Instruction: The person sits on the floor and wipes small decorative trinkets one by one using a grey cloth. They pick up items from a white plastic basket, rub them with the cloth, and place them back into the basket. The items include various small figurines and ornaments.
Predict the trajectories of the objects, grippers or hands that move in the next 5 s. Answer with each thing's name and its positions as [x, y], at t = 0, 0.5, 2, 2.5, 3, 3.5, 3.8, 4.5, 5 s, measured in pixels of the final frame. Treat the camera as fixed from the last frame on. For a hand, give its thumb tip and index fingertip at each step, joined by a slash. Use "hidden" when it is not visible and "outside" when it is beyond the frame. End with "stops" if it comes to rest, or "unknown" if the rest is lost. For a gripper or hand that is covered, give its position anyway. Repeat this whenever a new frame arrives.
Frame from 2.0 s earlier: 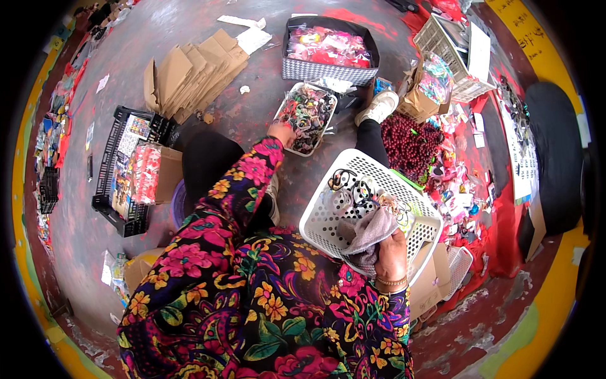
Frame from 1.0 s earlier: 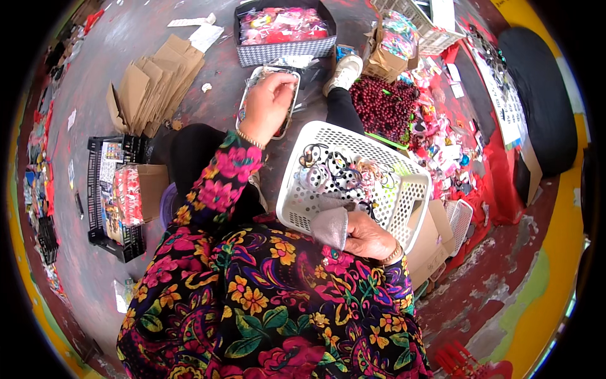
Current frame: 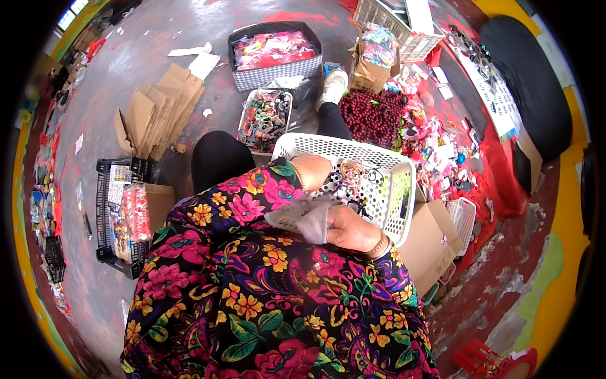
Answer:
grey cloth: [311, 220] [329, 208] [365, 191] [363, 189] [365, 187] [365, 190] [366, 190] [364, 180] [352, 187]
cream hair tie with colorful charm: hidden [335, 143] [344, 189] [347, 178] [335, 163] [348, 172] [349, 173] [339, 178] [325, 205]
left hand: [318, 173]/[319, 171] [322, 151]/[329, 154] [335, 188]/[345, 185] [336, 180]/[344, 175] [325, 170]/[327, 161] [337, 177]/[342, 167] [339, 167]/[347, 178] [334, 179]/[335, 188] [336, 198]/[341, 203]
right hand: [312, 234]/[301, 225] [325, 217]/[315, 206] [375, 177]/[371, 167] [366, 178]/[364, 167] [387, 175]/[379, 161] [363, 188]/[366, 173] [368, 190]/[368, 174] [370, 193]/[359, 166] [345, 189]/[339, 180]

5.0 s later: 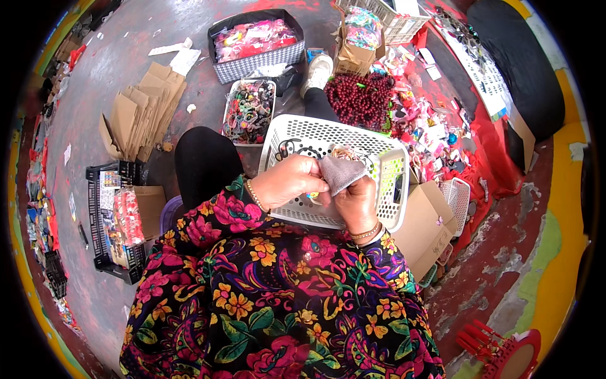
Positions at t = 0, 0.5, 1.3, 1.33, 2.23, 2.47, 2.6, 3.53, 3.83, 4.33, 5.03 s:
grey cloth: [341, 173] [337, 179] [345, 183] [345, 183] [349, 171] [350, 173] [349, 172] [333, 167] [328, 176] [341, 175] [336, 170]
cream hair tie with colorful charm: [314, 193] [313, 173] [331, 178] [331, 176] [320, 174] [331, 185] [335, 190] [318, 182] [309, 179] [313, 170] [324, 161]
left hand: [326, 185]/[331, 190] [301, 146]/[309, 149] [323, 174]/[327, 190] [321, 172]/[327, 187] [317, 165]/[328, 166] [323, 181]/[332, 184] [329, 183]/[333, 190] [309, 164]/[315, 179] [290, 145]/[301, 157] [295, 148]/[305, 162] [317, 161]/[336, 151]
right hand: [334, 176]/[327, 167] [334, 175]/[326, 166] [346, 168]/[333, 167] [349, 164]/[335, 164] [343, 163]/[341, 149] [348, 165]/[344, 152] [347, 166]/[340, 158] [327, 175]/[320, 170] [322, 185]/[314, 181] [355, 163]/[339, 155] [329, 168]/[330, 158]

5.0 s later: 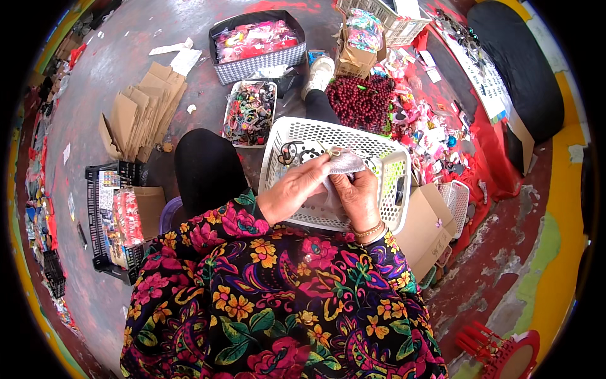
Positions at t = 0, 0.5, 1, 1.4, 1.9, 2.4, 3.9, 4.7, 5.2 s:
grey cloth: [339, 172] [327, 176] [325, 186] [321, 196] [323, 188] [304, 202] [273, 210] [269, 212] [349, 195]
large white perforated plastic basket: [335, 175] [335, 175] [326, 174] [323, 171] [323, 163] [327, 169] [305, 172] [292, 176] [290, 178]
cream hair tie with colorful charm: [327, 163] [314, 161] [253, 115] hidden hidden hidden hidden hidden hidden
bunch of beige and pink hair ties with charms: [344, 157] [344, 157] [344, 157] [344, 157] [344, 157] [344, 157] [309, 145] [319, 167] [285, 158]
left hand: [321, 163]/[339, 153] [306, 144]/[322, 146] [250, 114]/[256, 120] [248, 116]/[250, 116] [249, 131]/[244, 131] [252, 94]/[256, 92] [304, 135]/[315, 130] [318, 144]/[333, 150] [285, 136]/[291, 147]
right hand: [332, 170]/[333, 160] [320, 184]/[317, 173] [322, 188]/[318, 182] [315, 201]/[311, 192] [318, 194]/[315, 186] [304, 219]/[300, 210] [279, 222]/[272, 215] [278, 233]/[270, 224] [367, 188]/[342, 170]

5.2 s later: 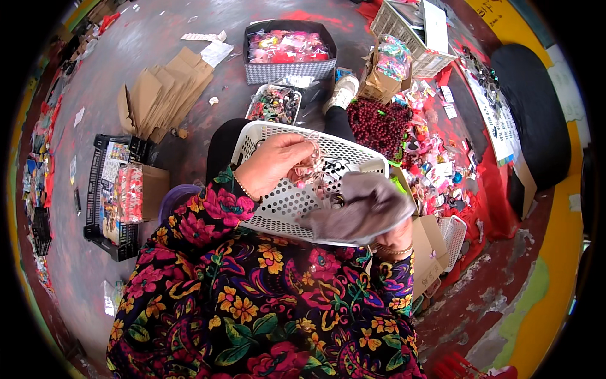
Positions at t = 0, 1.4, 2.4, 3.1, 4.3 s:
grey cloth: [362, 208] [354, 178] [362, 178] [361, 182] [351, 171]
bunch of beige and pink hair ties with charms: [307, 165] [326, 170] [313, 151] [309, 151] [313, 161]
left hand: [313, 144]/[316, 155] [318, 160]/[327, 159] [302, 148]/[318, 137] [309, 152]/[316, 135] [320, 162]/[326, 151]
right hand: [380, 204]/[358, 185] [359, 176]/[347, 160] [393, 182]/[367, 162] [396, 188]/[366, 155] [359, 163]/[361, 152]

